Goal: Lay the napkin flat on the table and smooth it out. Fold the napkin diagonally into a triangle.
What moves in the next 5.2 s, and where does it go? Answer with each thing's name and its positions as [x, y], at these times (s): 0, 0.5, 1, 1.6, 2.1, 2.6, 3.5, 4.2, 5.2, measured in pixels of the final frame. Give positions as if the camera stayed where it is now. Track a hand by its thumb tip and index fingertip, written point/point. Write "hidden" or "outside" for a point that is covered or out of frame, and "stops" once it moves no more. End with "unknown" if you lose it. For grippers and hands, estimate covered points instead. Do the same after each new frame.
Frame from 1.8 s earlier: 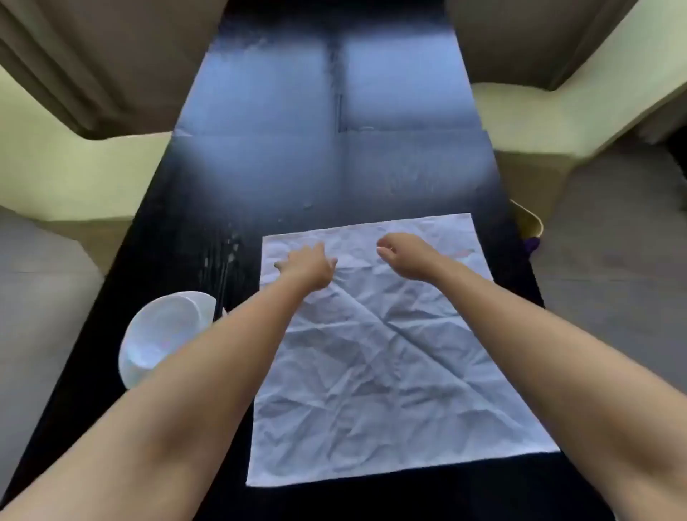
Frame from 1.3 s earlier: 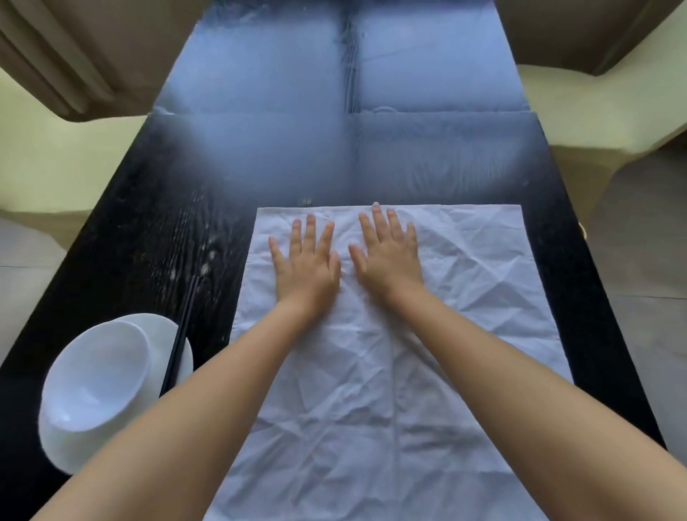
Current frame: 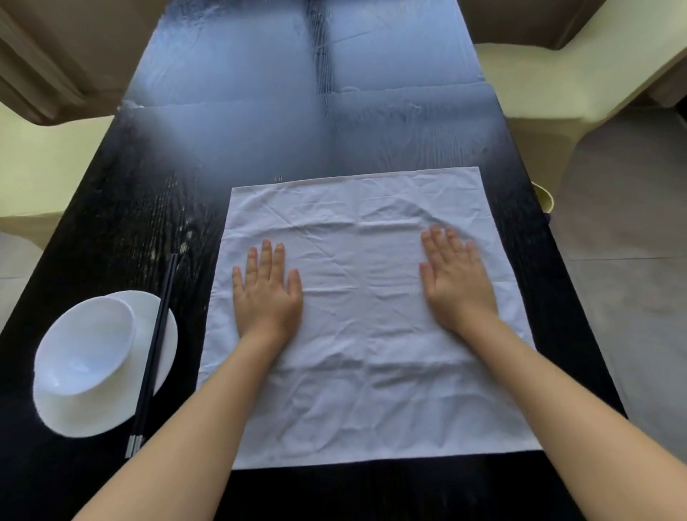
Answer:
white cloth napkin: [363, 312] [363, 312] [363, 312] [363, 312] [363, 312] [389, 306] [436, 277] [444, 265] [432, 277]
left hand: [291, 271]/[274, 242] [306, 330]/[290, 291] [241, 370]/[217, 332] [277, 422]/[258, 367] [195, 461]/[212, 413] [246, 306]/[244, 299] [458, 166]/[459, 172] [385, 166]/[390, 155] [259, 189]/[260, 186]
right hand: [425, 262]/[427, 228] [320, 344]/[326, 314] [453, 363]/[463, 315] [426, 403]/[441, 349] [472, 415]/[490, 358] [497, 479]/[501, 410] [550, 433]/[589, 452] [528, 296]/[529, 285] [471, 172]/[464, 175]

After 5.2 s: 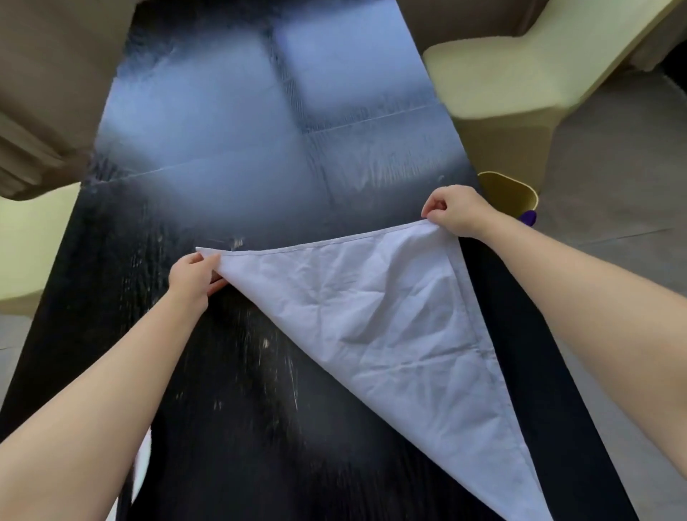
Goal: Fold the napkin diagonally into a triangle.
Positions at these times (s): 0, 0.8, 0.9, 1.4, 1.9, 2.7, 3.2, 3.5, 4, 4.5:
white cloth napkin: [403, 328] [336, 305] [337, 302] [334, 308] [317, 316] [317, 324] [320, 324] [322, 326] [324, 318] [314, 336]
left hand: [219, 258]/[221, 253] [258, 248]/[246, 224] [342, 304]/[330, 270] [412, 387]/[382, 337] [374, 407]/[357, 407] [373, 450]/[368, 438] [358, 470]/[366, 458] [371, 449]/[369, 451] [385, 516]/[377, 447] [359, 512]/[363, 460]
right hand: [429, 210]/[423, 212] [405, 202]/[407, 202] [409, 204]/[409, 198] [401, 262]/[406, 237] [399, 271]/[401, 269] [418, 233]/[418, 233] [420, 232]/[418, 233] [423, 227]/[420, 230] [411, 234]/[423, 229] [362, 274]/[371, 255]

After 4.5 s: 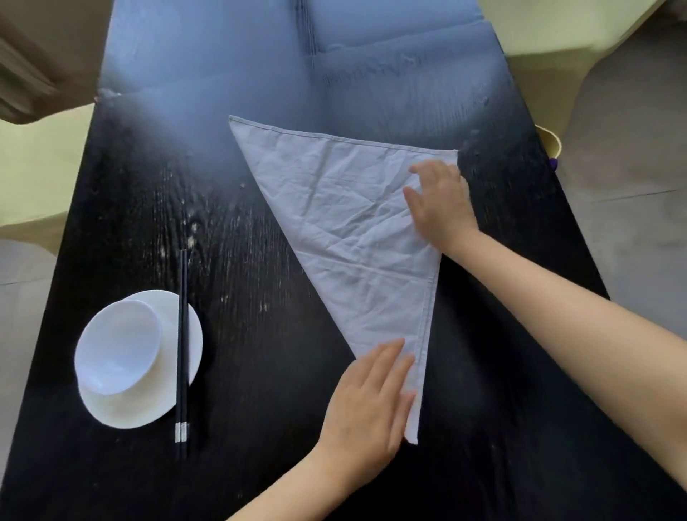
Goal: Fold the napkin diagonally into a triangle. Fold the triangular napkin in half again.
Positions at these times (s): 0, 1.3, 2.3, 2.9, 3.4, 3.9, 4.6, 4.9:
white cloth napkin: [365, 238] [365, 238] [371, 222] [385, 254] [383, 254] [383, 252] [385, 246] [385, 246]
left hand: [412, 384]/[409, 350] [373, 279]/[340, 255] [352, 251]/[327, 236] [330, 228]/[327, 216] [340, 226]/[324, 201] [362, 206]/[348, 175] [350, 210]/[332, 179] [369, 169]/[361, 138]
right hand: [408, 186]/[414, 171] [249, 146]/[235, 131] [312, 108]/[301, 100] [459, 130]/[450, 154] [461, 151]/[454, 151] [458, 149]/[452, 151] [399, 169]/[397, 141] [399, 170]/[396, 139]

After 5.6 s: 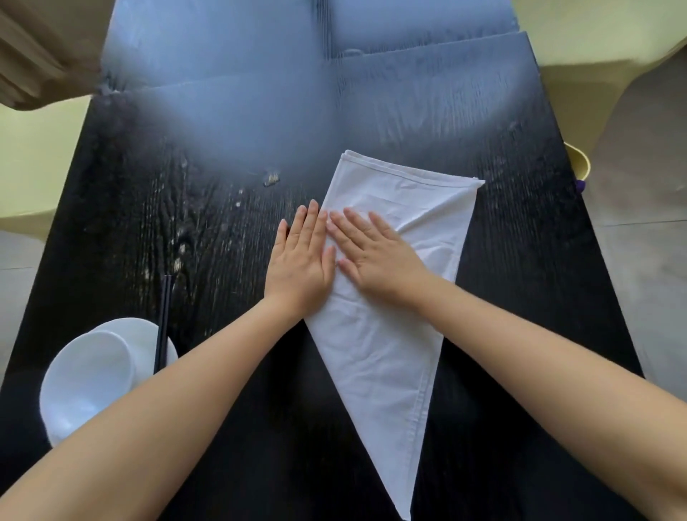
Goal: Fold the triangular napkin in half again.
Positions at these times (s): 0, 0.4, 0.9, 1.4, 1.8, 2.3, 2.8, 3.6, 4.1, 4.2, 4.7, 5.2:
white cloth napkin: [386, 295] [386, 295] [386, 295] [386, 295] [386, 271] [395, 241] [395, 238] [391, 237] [391, 237] [391, 237] [390, 235] [298, 194]
left hand: [330, 247]/[318, 212] [330, 247]/[318, 207] [340, 307]/[343, 259] [340, 306]/[341, 260] [342, 307]/[340, 258] [324, 280]/[328, 257] [310, 276]/[310, 286] [338, 270]/[323, 237] [346, 276]/[323, 241] [345, 273]/[316, 239] [326, 253]/[325, 265] [286, 106]/[255, 107]
right hand: [340, 256]/[332, 220] [425, 216]/[425, 180] [371, 318]/[386, 277] [375, 424]/[378, 374] [403, 377]/[394, 350] [481, 238]/[479, 230] [475, 205]/[483, 227] [441, 194]/[450, 174] [415, 213]/[418, 177] [420, 211]/[423, 174] [416, 212]/[420, 174] [321, 105]/[316, 101]

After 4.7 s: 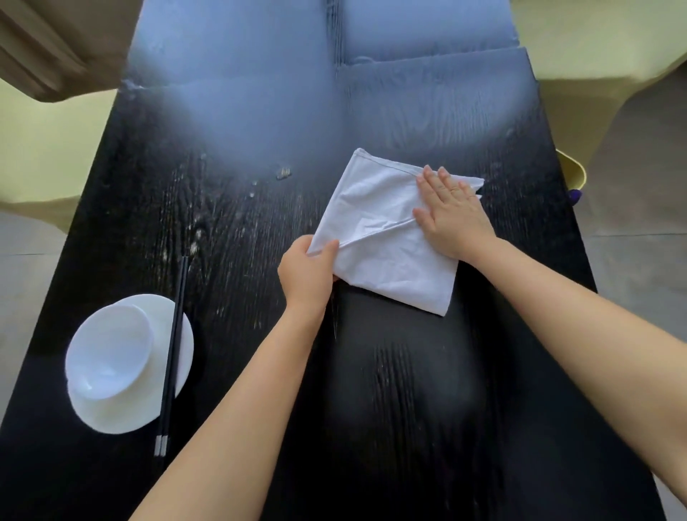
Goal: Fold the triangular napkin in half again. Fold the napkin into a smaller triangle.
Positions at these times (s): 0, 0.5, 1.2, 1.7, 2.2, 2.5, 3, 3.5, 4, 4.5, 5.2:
white cloth napkin: [392, 228] [312, 183] [306, 177] [340, 249] [346, 259] [344, 266] [342, 265] [342, 265] [342, 265] [342, 265] [331, 232]
left hand: [333, 240]/[331, 252] [309, 103]/[282, 104] [313, 196]/[305, 200] [353, 345]/[350, 278] [300, 243]/[294, 253] [296, 251]/[281, 258] [322, 267]/[310, 243] [367, 274]/[358, 243] [312, 276]/[300, 241] [259, 312]/[279, 288] [260, 273]/[266, 277]
right hand: [417, 208]/[422, 174] [336, 104]/[332, 101] [359, 182]/[354, 177] [399, 296]/[377, 273] [411, 215]/[415, 206] [417, 221]/[417, 219] [323, 256]/[320, 230] [372, 233]/[372, 199] [379, 231]/[380, 195] [438, 247]/[405, 236] [409, 219]/[407, 222]

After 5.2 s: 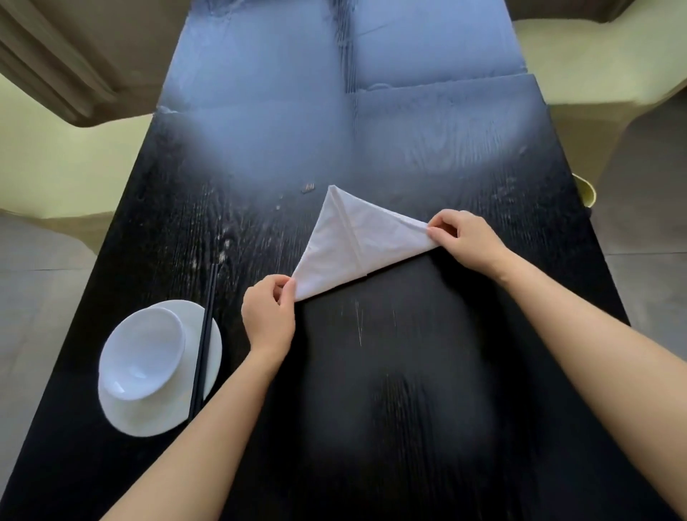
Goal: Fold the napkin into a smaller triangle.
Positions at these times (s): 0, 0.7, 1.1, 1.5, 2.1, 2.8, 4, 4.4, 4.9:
white cloth napkin: [354, 242] [358, 243] [357, 245] [357, 245] [357, 245] [352, 244] [341, 222] [342, 224] [349, 259]
left hand: [287, 279]/[292, 284] [289, 268]/[288, 272] [341, 248]/[322, 223] [347, 244]/[339, 215] [345, 216]/[332, 188] [352, 219]/[356, 219] [314, 158]/[286, 161] [292, 179]/[284, 197] [308, 282]/[299, 249]
right hand: [430, 229]/[427, 233] [430, 227]/[434, 234] [354, 227]/[347, 201] [361, 232]/[352, 203] [414, 240]/[410, 211] [387, 213]/[392, 196] [380, 193]/[352, 206] [372, 219]/[370, 228] [389, 286]/[394, 263]

